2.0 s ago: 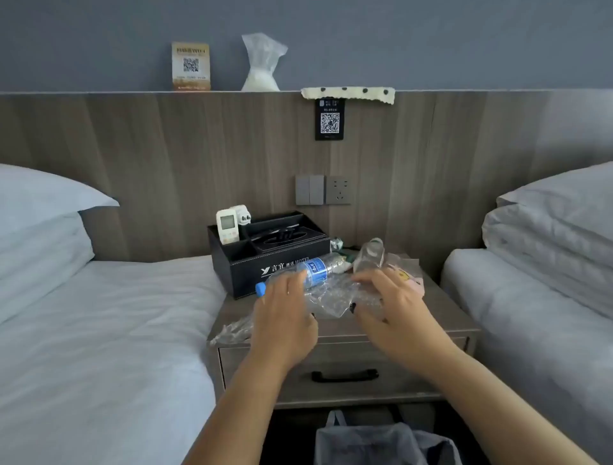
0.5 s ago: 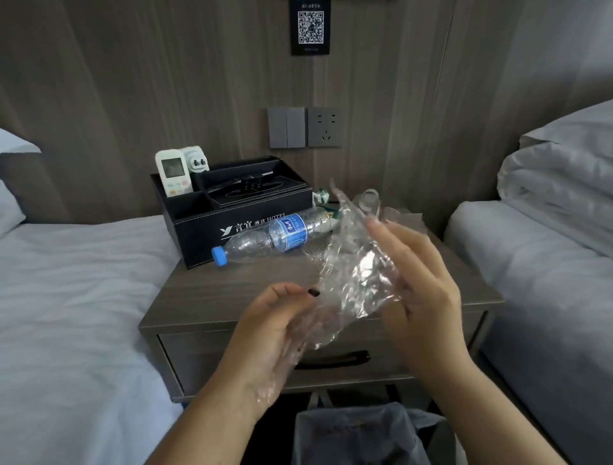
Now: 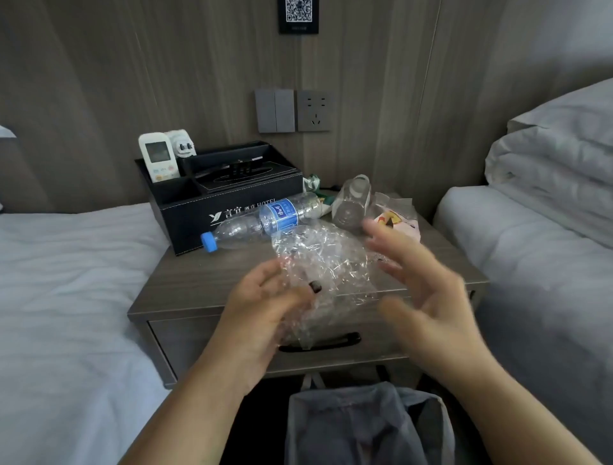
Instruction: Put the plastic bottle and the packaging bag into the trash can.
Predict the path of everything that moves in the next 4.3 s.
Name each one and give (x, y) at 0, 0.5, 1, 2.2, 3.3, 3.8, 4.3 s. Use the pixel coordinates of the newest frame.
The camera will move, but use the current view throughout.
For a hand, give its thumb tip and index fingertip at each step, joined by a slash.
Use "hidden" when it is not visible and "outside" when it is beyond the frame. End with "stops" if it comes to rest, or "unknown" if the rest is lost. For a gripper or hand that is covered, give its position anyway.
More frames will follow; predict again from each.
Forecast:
clear crinkled plastic bag: (321, 273) (356, 278) (314, 288) (369, 403) hidden hidden hidden
pink and clear snack packaging bag: (396, 218) (396, 218) (396, 218) (396, 218) (396, 218) (387, 217) (393, 192)
left hand: (321, 296)/(308, 262) (335, 301)/(348, 294) (303, 269)/(316, 265) (369, 411)/(369, 387) (362, 401)/(361, 386) (336, 299)/(345, 290) (337, 290)/(345, 281)
right hand: (379, 302)/(360, 222) (358, 265)/(373, 238) (344, 317)/(314, 268) (426, 411)/(423, 391) outside/(385, 441) (387, 231)/(386, 199) (405, 212)/(403, 175)

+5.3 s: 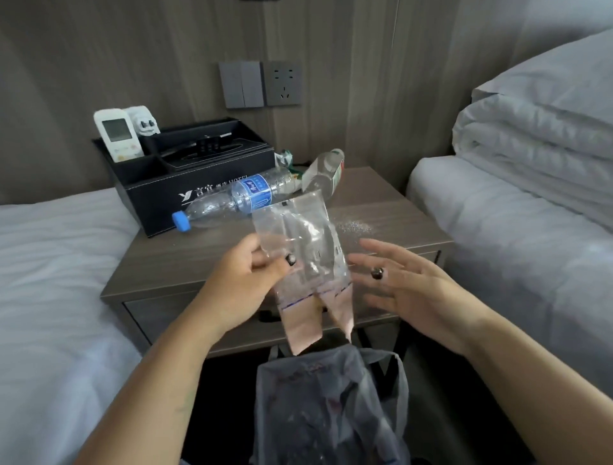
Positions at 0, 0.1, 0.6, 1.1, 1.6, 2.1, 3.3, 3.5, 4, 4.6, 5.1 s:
pink and clear snack packaging bag: (306, 268) (316, 294) (322, 281) (326, 286) (325, 324) (356, 289) (320, 315) (310, 303) (310, 279) (323, 406) (298, 457)
water bottle with blue label: (239, 197) (239, 197) (239, 197) (239, 197) (239, 197) (239, 197) (239, 197) (239, 197) (242, 196) (302, 279) (301, 349)
left hand: (289, 262)/(291, 244) (300, 287)/(309, 274) (312, 293)/(316, 275) (320, 299)/(330, 281) (313, 302)/(308, 281) (342, 279)/(339, 271) (311, 316)/(309, 287) (294, 299)/(303, 280) (241, 218)/(223, 184) (303, 334)/(275, 292) (297, 380)/(283, 345)
right hand: (369, 285)/(354, 247) (352, 286)/(347, 254) (364, 268)/(342, 257) (351, 278)/(339, 253) (360, 306)/(326, 292) (353, 293)/(357, 269) (335, 310)/(338, 304) (334, 296)/(337, 286) (328, 268)/(327, 234) (329, 374)/(319, 367) (307, 418)/(307, 409)

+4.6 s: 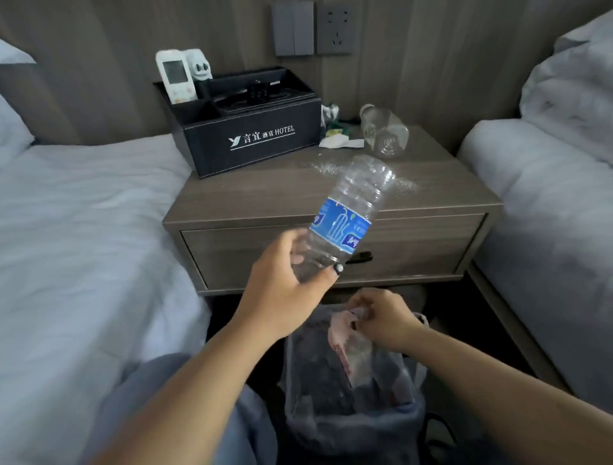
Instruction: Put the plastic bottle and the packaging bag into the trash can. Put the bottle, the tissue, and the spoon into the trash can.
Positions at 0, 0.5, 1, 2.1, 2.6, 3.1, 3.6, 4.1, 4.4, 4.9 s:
pink and clear snack packaging bag: (349, 343) (319, 389) (331, 403) (331, 403) (331, 403) hidden hidden hidden hidden hidden
water bottle with blue label: (343, 221) (334, 287) (341, 352) (353, 370) (336, 362) stops
tea bottle with white cap and green label: (384, 131) (384, 131) (384, 131) (384, 131) (384, 131) (374, 124) (358, 86) (285, 112) (271, 122) (268, 118)
left hand: (338, 272)/(315, 233) (327, 315)/(316, 286) (342, 359)/(318, 349) (348, 369)/(340, 355) (346, 187)/(356, 169) (319, 132)/(292, 104) (323, 124)/(322, 126) (291, 98)/(279, 106) (276, 102)/(282, 110) (273, 98)/(282, 110)
right hand: (356, 320)/(347, 313) (330, 360)/(330, 353) (373, 347)/(373, 341) (395, 363)/(381, 323) (416, 220)/(400, 217) (366, 135)/(387, 112) (364, 98)/(385, 66) (344, 94)/(351, 85) (339, 101)/(345, 100) (330, 113)/(333, 86)

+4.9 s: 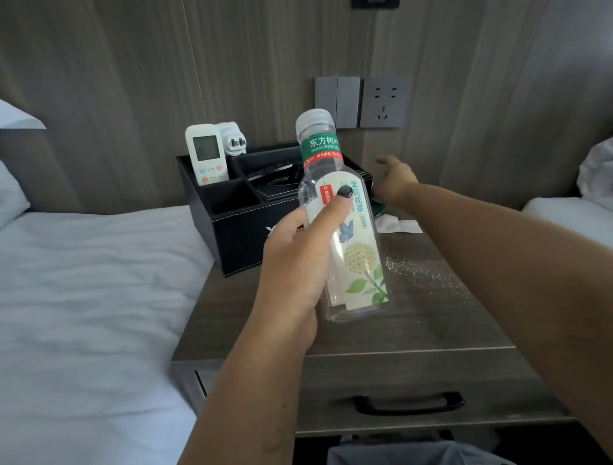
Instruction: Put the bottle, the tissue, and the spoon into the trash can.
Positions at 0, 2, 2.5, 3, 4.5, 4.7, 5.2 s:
tea bottle with white cap and green label: (342, 222) hidden hidden (545, 461) outside outside outside
crumpled green wrapper: (377, 205) (515, 339) (547, 378) (532, 362) hidden outside outside
right hand: (375, 189)/(376, 160) (557, 380)/(556, 384) (554, 413)/(527, 329) (530, 370)/(505, 337) outside outside outside/(500, 450)

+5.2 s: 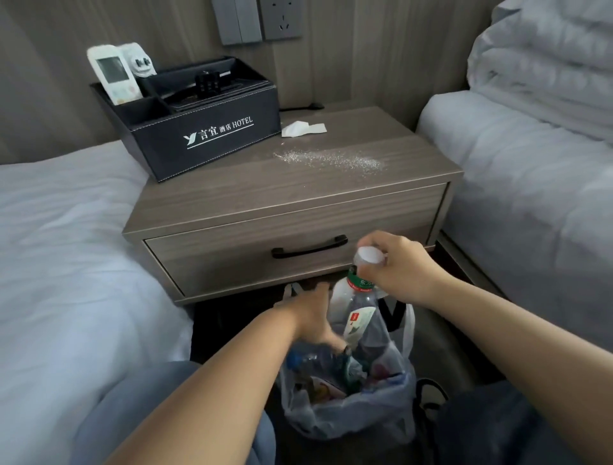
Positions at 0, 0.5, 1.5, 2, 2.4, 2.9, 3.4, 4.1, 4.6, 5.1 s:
tea bottle with white cap and green label: (354, 309) (333, 327) (325, 332) stops
white tissue: (303, 128) (303, 128) (302, 132) (295, 114) (269, 125) (274, 130) (267, 118) (275, 115) (239, 128) (235, 131)
black plastic spoon: (302, 107) (302, 107) (302, 107) (302, 107) (302, 107) (292, 114) (311, 75) (266, 101) (224, 110) (218, 114)
black hotel organizer box: (192, 117) (192, 117) (192, 117) (192, 117) (192, 117) (192, 117) (192, 117) (192, 117) (186, 119) (168, 114)
left hand: (346, 350)/(329, 296) (299, 274)/(292, 256) (268, 145)/(263, 121) (269, 114)/(253, 101) (253, 109)/(253, 112) (259, 111)/(258, 114) (247, 114)/(258, 93) (267, 93)/(267, 96) (222, 107)/(227, 106) (216, 108)/(221, 110)
right hand: (360, 267)/(356, 252) (323, 323)/(310, 299) (298, 123)/(299, 108) (288, 110)/(286, 93) (300, 94)/(293, 90) (293, 115)/(295, 111) (308, 56)/(307, 55) (266, 73)/(266, 71) (240, 109)/(254, 82) (239, 81)/(243, 82)

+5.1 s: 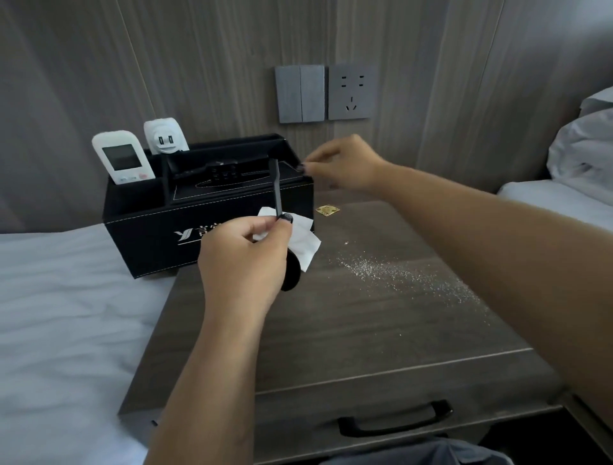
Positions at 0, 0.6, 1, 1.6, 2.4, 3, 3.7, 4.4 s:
white tissue: (298, 239) (306, 235) (297, 236) (283, 232) (333, 249) outside outside outside
black plastic spoon: (282, 221) (298, 220) (290, 220) (279, 213) (318, 226) (440, 380) outside outside
small yellow sachet: (328, 210) (328, 210) (335, 212) (346, 216) (383, 219) hidden hidden hidden
left hand: (282, 215)/(290, 219) (299, 217)/(302, 219) (293, 219)/(298, 221) (281, 213)/(286, 213) (319, 224)/(321, 226) (434, 368)/(431, 383) outside outside
right hand: (302, 170)/(305, 168) (327, 210)/(334, 201) unknown

